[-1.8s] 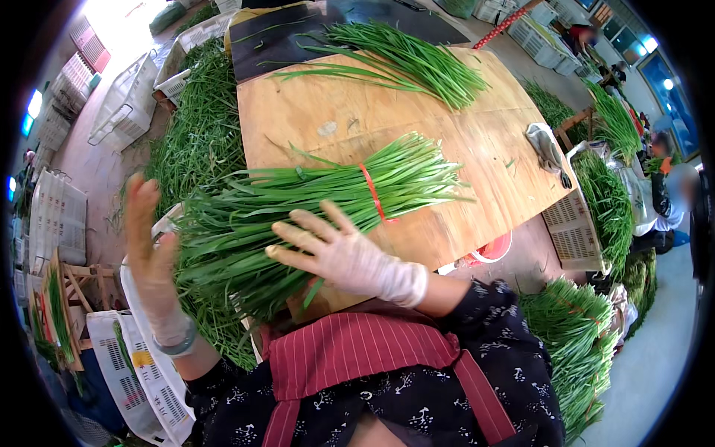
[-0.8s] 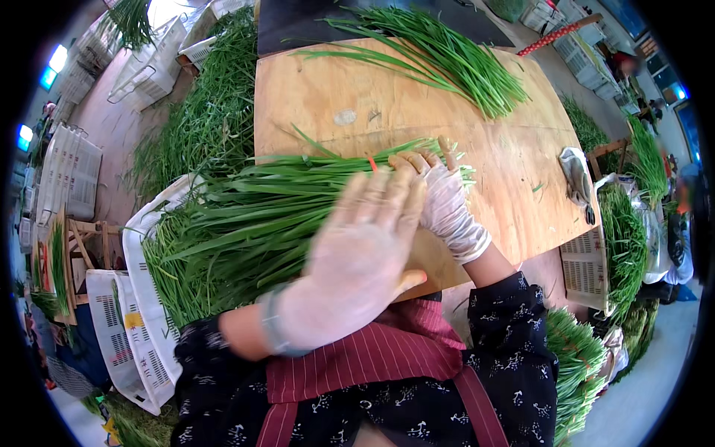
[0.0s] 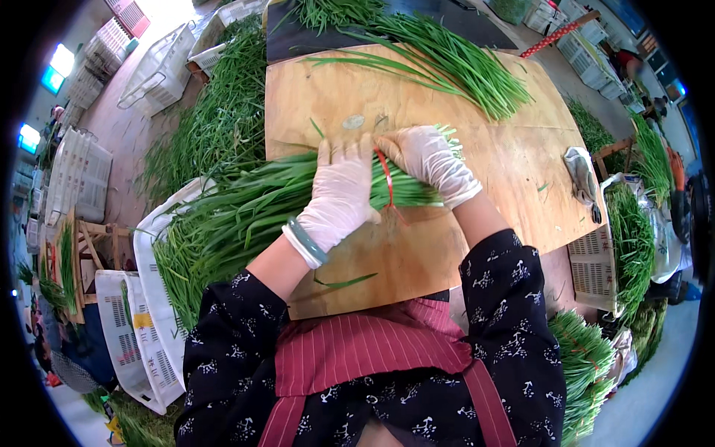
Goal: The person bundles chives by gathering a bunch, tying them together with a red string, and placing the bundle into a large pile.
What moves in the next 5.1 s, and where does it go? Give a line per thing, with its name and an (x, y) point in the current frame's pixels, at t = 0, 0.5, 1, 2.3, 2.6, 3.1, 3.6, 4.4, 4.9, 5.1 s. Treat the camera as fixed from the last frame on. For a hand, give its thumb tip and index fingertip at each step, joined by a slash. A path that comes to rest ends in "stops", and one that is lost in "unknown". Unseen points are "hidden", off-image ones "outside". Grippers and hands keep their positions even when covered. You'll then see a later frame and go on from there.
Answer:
chive bundle tied with red string: (318, 196) (320, 192) (311, 191) (349, 184) (346, 201) (442, 259) outside outside outside outside
left hand: (375, 215)/(363, 134) (366, 191)/(373, 141) (369, 198)/(369, 132) (382, 202)/(389, 164) (338, 160)/(353, 136) (431, 220)/(452, 188) (445, 116)/(455, 103) (459, 128)/(461, 118) (381, 143)/(387, 125) (346, 141)/(355, 128)
right hand: (377, 142)/(388, 146) (404, 161)/(405, 135) (401, 216)/(381, 201) (417, 200)/(408, 191) (375, 225)/(384, 214) (475, 232)/(462, 210) outside outside outside outside

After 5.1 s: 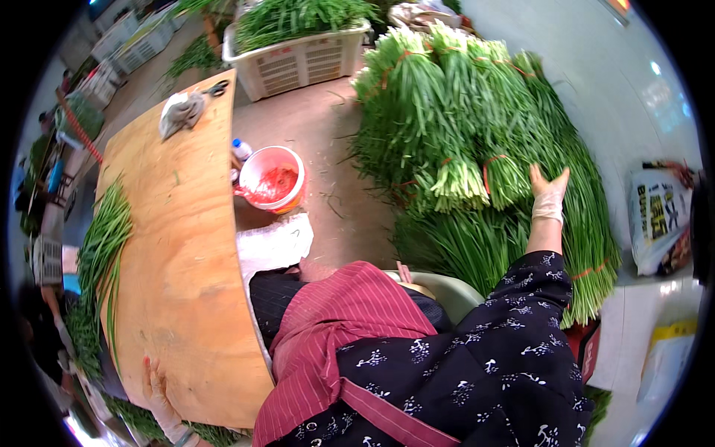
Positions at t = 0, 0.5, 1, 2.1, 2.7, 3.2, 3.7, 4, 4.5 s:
red string: hidden hidden hidden (278, 163) (171, 206) (214, 280) stops
loose bunch of cleaned chives: (103, 246) (103, 246) (103, 246) (103, 246) (103, 246) (103, 246) (104, 247) (99, 268) (157, 368)
left hand: (152, 372)/(147, 358) (193, 410)/(185, 402) (206, 421)/(200, 419) (206, 418)/(201, 415) (222, 436)/(212, 433) (192, 407)/(184, 403) (135, 353)/(141, 342) (118, 332)/(128, 319) (138, 376)/(148, 363)
right hand: (565, 166)/(542, 172) (284, 169)/(284, 167) (273, 201)/(273, 195) (273, 148)/(275, 150) (170, 264)/(170, 260) (123, 232)/(119, 225) (105, 196)/(112, 180) (111, 264)/(112, 250) (160, 383)/(158, 373)

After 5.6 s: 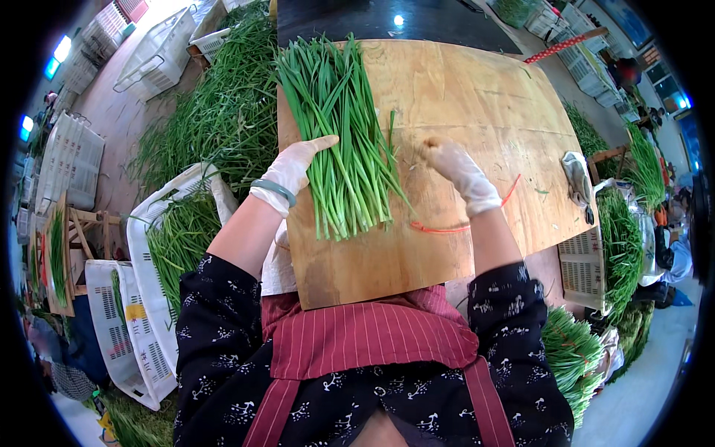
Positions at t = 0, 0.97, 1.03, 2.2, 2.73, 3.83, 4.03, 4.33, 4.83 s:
loose bunch of cleaned chives: (337, 140) (342, 140) (340, 142) (292, 35) (325, 42) (414, 52) (396, 61) (370, 89) (365, 35)
left hand: (335, 136)/(339, 141) (332, 136)/(338, 140) (331, 134)/(337, 138) (312, 84)/(304, 72) (333, 16)/(339, 19) (413, 32)/(414, 47) (396, 45)/(397, 59) (367, 79)/(373, 81) (366, 78)/(355, 39)
right hand: (418, 147)/(423, 151) (395, 149)/(401, 165) (369, 143)/(378, 164) (305, 108)/(330, 67) (323, 30)/(324, 25) (437, 39)/(437, 54) (401, 47)/(396, 58) (379, 72)/(372, 82) (373, 84)/(389, 42)

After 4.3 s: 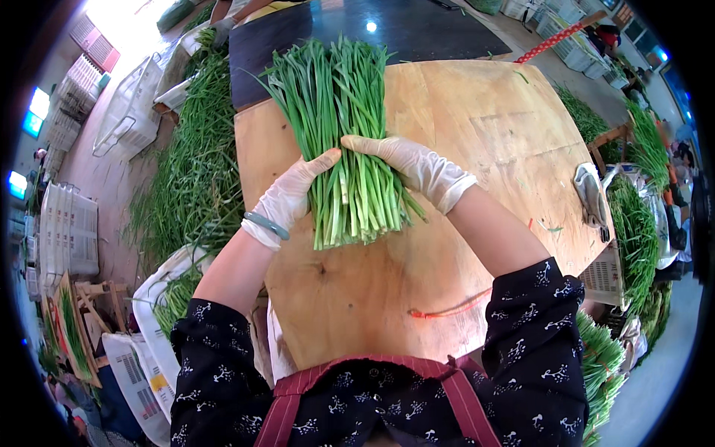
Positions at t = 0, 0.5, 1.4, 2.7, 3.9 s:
loose bunch of cleaned chives: (344, 145) (323, 83) (343, 158) (338, 158) (475, 221)
left hand: (334, 149)/(344, 144) (327, 166)/(305, 104) (356, 180)/(357, 173) (328, 147)/(342, 146) (505, 261)/(482, 257)
right hand: (346, 142)/(342, 147) (339, 172)/(351, 97) (388, 196)/(407, 166) (337, 169)/(336, 173) (515, 284)/(527, 225)

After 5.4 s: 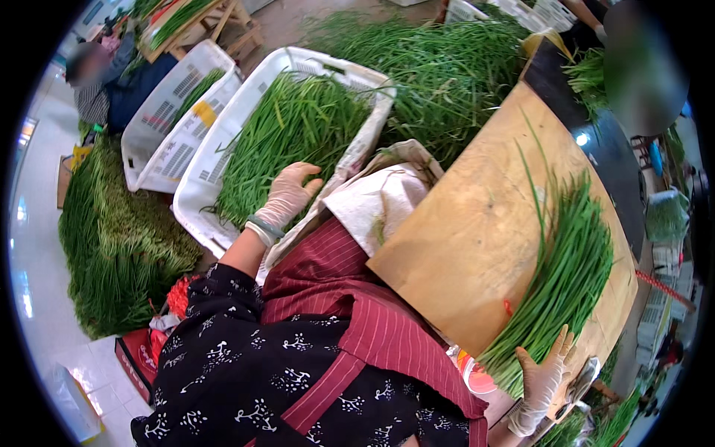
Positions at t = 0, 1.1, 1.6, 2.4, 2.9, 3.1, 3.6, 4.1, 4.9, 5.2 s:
handful of untrimmed chives: hidden (304, 138) (301, 122) (306, 115) (283, 124) (294, 116) (291, 111) (333, 119) (524, 161) (485, 164)
left hand: (320, 186)/(316, 173) (279, 121)/(269, 113) (287, 119)/(282, 111) (289, 136)/(288, 123) (304, 144)/(289, 104) (303, 129)/(295, 95) (302, 115)/(291, 92) (295, 179)/(290, 134) (407, 140)/(417, 134) (484, 146)/(486, 164)
right hand: (518, 354)/(568, 325) (305, 112)/(330, 116) (318, 116)/(328, 117) (333, 88)/(343, 78) (321, 77)/(297, 89) (325, 73)/(299, 86) (284, 100)/(298, 86) (378, 64)/(378, 66) (584, 191)/(593, 206) (482, 243)/(509, 228)

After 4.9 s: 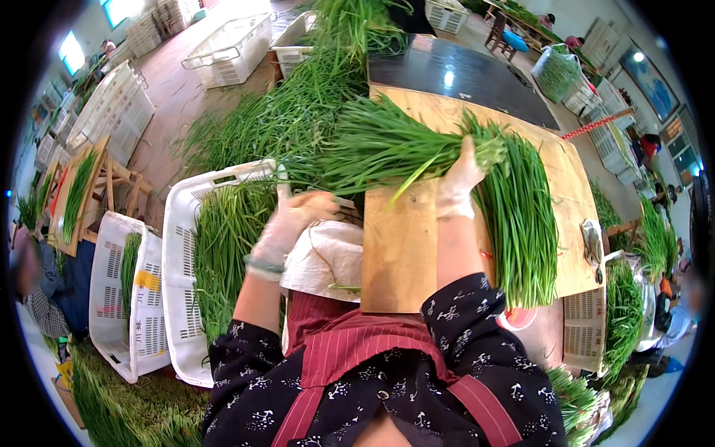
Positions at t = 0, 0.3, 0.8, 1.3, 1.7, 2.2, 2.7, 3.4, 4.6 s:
handful of untrimmed chives: (408, 151) (382, 179) (383, 177) (348, 164) (446, 108) (446, 124) (440, 107) (425, 106) (175, 156)
left hand: (315, 207)/(319, 196) (372, 167)/(384, 175) (370, 165)/(386, 177) (361, 167)/(358, 158) (469, 125)/(451, 73) (473, 158)/(464, 111) (477, 125)/(454, 86) (455, 96)/(446, 79) (92, 114)/(101, 102)
right hand: (467, 134)/(482, 135) (423, 235)/(434, 207) (437, 159)/(439, 177) (358, 192)/(359, 164) (427, 143)/(434, 100) (436, 158)/(437, 104) (409, 142)/(416, 111) (388, 177)/(417, 94) (400, 152)/(382, 137)

